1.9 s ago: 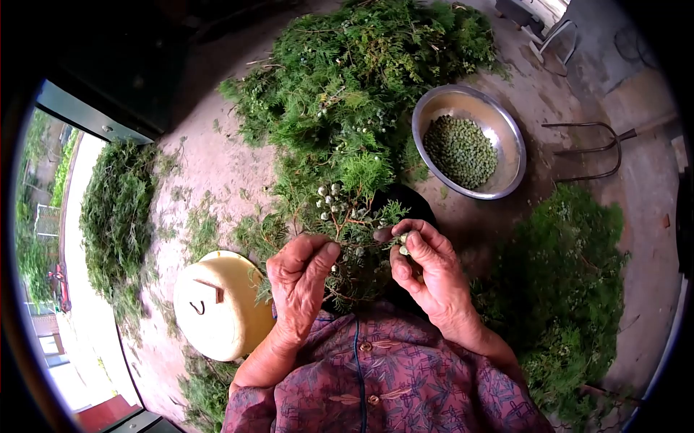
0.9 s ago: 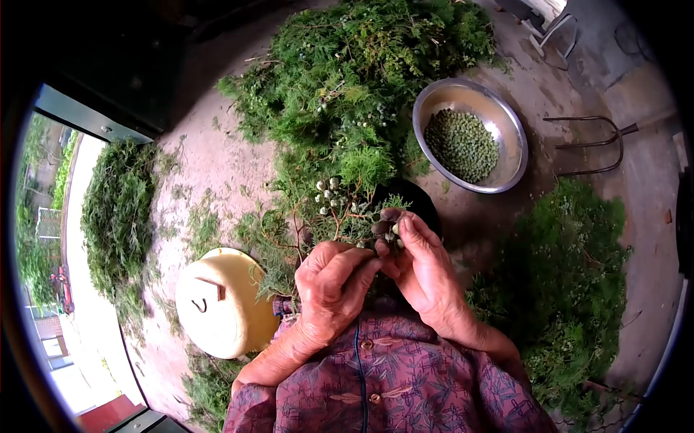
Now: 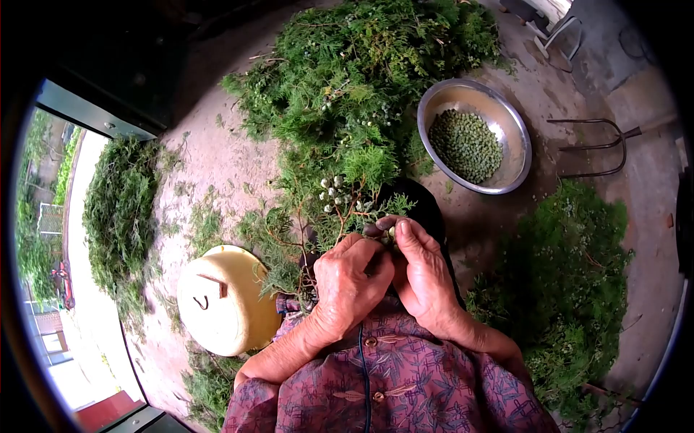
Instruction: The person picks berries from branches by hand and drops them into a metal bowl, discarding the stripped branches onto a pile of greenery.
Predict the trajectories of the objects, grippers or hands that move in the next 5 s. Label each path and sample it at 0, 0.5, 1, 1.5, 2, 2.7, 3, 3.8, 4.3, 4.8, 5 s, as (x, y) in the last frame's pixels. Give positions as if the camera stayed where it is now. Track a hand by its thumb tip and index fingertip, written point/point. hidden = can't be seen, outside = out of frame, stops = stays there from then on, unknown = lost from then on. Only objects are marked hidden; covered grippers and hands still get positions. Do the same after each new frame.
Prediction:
cypress branch with berries: (340, 218) (344, 216) (343, 218) (343, 219) (344, 219) (343, 228) (342, 229) (341, 217) (339, 206) (348, 205) (354, 204)
handful of green berries: (391, 233) (404, 234) (399, 235) (391, 237) (406, 242) (429, 250) (394, 282) (428, 242) (412, 225) (396, 208) (421, 207)
left hand: (386, 258)/(379, 254) (374, 257)/(374, 247) (391, 265)/(381, 247) (381, 254)/(383, 251) (362, 251)/(362, 255) (293, 231)/(287, 215) (304, 234)/(303, 224) (345, 230)/(344, 217) (353, 219)/(356, 212) (368, 223)/(370, 227) (371, 225)/(373, 231)
right hand: (408, 222)/(384, 225) (428, 213)/(402, 218) (422, 216)/(396, 220) (409, 222)/(386, 225) (401, 231)/(385, 226) (423, 252)/(418, 249) (386, 294)/(387, 276) (437, 234)/(426, 227) (363, 215)/(361, 197) (401, 204)/(394, 200) (432, 191)/(422, 186)

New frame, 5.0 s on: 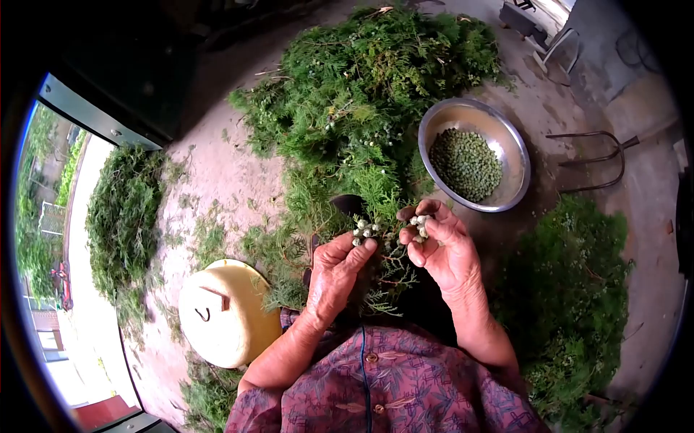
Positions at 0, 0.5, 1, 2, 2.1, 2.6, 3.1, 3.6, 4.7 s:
cypress branch with berries: (356, 224) (355, 231) (357, 235) (352, 240) (352, 240) (353, 243) (351, 241) (357, 236) (361, 233)
handful of green berries: (419, 227) (410, 239) (425, 230) (390, 251) (394, 249) (417, 236) (388, 260) (429, 248) (443, 225)
left hand: (371, 244)/(374, 250) (380, 254)/(380, 264) (382, 258)/(383, 262) (384, 262)/(380, 262) (385, 264)/(380, 265) (381, 263)/(380, 264) (378, 263)/(369, 267) (374, 253)/(378, 250) (353, 232)/(358, 230)
right hand: (429, 212)/(420, 208) (391, 240)/(392, 228) (434, 229)/(426, 213) (390, 257)/(383, 235) (390, 255)/(386, 238) (419, 230)/(413, 226) (375, 264)/(381, 248) (430, 228)/(423, 226) (451, 209)/(445, 207)

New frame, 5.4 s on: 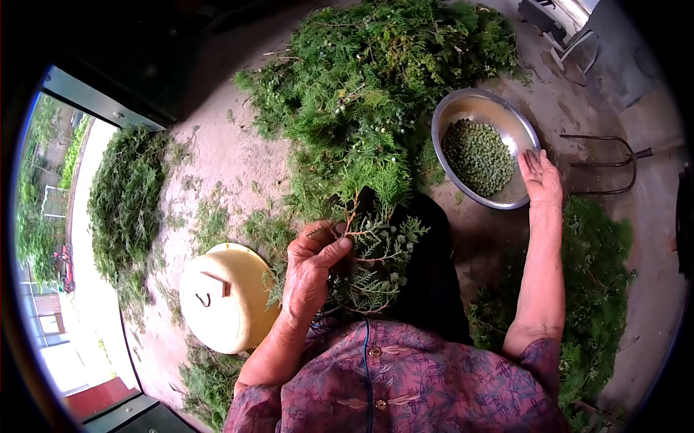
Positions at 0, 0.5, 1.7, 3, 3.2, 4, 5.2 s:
cypress branch with berries: (360, 231) (346, 238) (351, 245) (350, 246) (348, 247) (353, 248) (359, 249)
left hand: (348, 239)/(347, 233) (345, 260)/(312, 202) (354, 285)/(366, 268) (370, 299)/(369, 285) (371, 298)/(367, 286) (370, 300)/(367, 287) (374, 303)/(376, 293)
right hand: (542, 147)/(532, 144) (395, 229)/(393, 219) (369, 322)/(364, 300) (380, 293)/(375, 278) (392, 281)/(390, 275) (426, 255)/(427, 253) (410, 282)/(391, 276)

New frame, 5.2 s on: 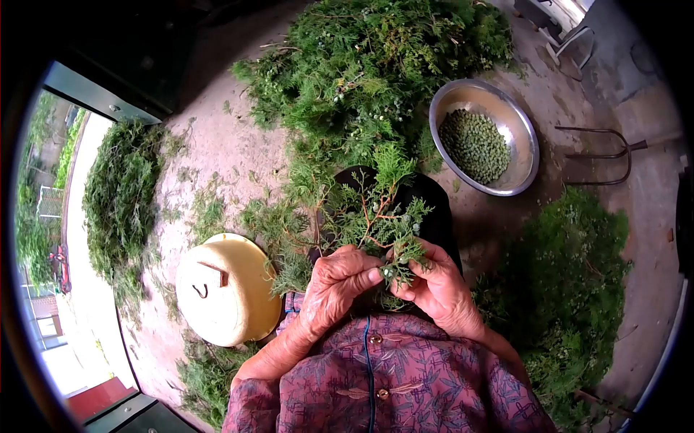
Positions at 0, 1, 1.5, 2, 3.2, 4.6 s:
cypress branch with berries: (367, 221) (361, 221) (345, 221) (348, 214) (315, 225) (338, 200)
left hand: (382, 276)/(384, 267) (377, 274)/(370, 268) (327, 257)/(316, 242) (317, 252)/(312, 219) (294, 223)/(295, 218) (322, 229)/(299, 195)
right hand: (418, 253)/(399, 248) (426, 258)/(419, 255) (548, 147)/(540, 140) (354, 291)/(342, 284) (330, 298)/(317, 298) (371, 245)/(362, 209)

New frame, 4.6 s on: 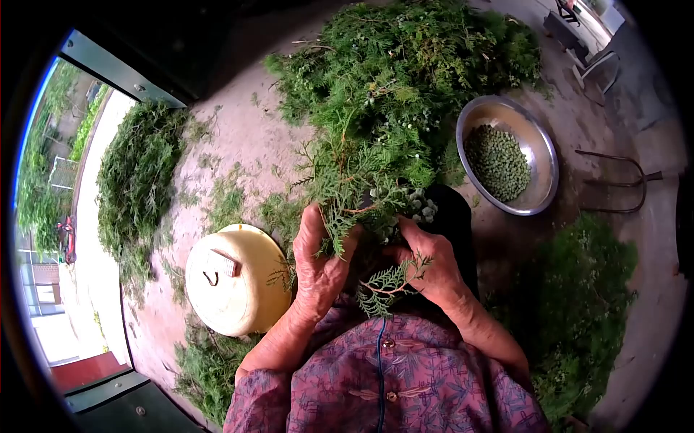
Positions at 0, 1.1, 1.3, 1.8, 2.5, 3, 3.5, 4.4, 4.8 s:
cypress branch with berries: (371, 206) (393, 210) (400, 207) (405, 209) (388, 202) (383, 202) (380, 203) (385, 200) (388, 201)
left hand: (354, 232)/(336, 196) (345, 223)/(335, 196) (386, 240)/(389, 225) (376, 235)/(375, 215) (364, 225)/(362, 220) (369, 223)/(372, 216) (367, 219)/(369, 215) (377, 216)/(377, 212) (379, 219)/(381, 218)
right hand: (396, 252)/(392, 216) (400, 243)/(407, 227) (398, 247)/(408, 228) (409, 251)/(414, 232) (373, 255)/(368, 243) (380, 223)/(378, 205) (370, 220)/(381, 198) (381, 210)/(378, 208) (394, 208)/(388, 198)

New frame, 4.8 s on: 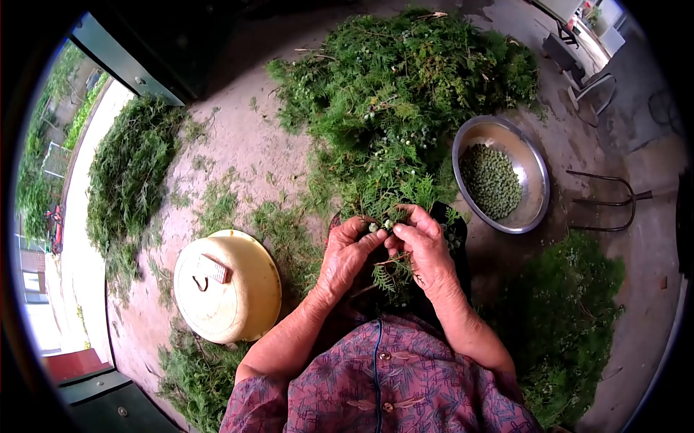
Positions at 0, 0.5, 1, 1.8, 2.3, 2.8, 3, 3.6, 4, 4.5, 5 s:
cypress branch with berries: (393, 216) (393, 215) (391, 215) (395, 223) (394, 229) (387, 219) (372, 204) (328, 187) (332, 195) (348, 204) (347, 203)
handful of green berries: hidden (419, 220) (417, 213) (455, 201) hidden hidden hidden hidden hidden hidden hidden
left hand: (383, 233)/(384, 233) (383, 233)/(383, 233) (385, 237)/(382, 232) (372, 238)/(367, 227) (370, 270)/(345, 234) (348, 257)/(333, 222) (332, 237)/(326, 225) (298, 236)/(305, 216) (283, 226)/(318, 222) (313, 258)/(340, 235) (339, 255)/(338, 239)
right hand: (398, 224)/(392, 213) (404, 223)/(405, 211) (409, 212)/(409, 208) (464, 201)/(459, 193) (560, 185)/(551, 176) (424, 255)/(415, 248) (424, 249)/(418, 245) (408, 228)/(413, 213) (365, 250)/(360, 227) (366, 246)/(367, 229) (393, 226)/(392, 218)

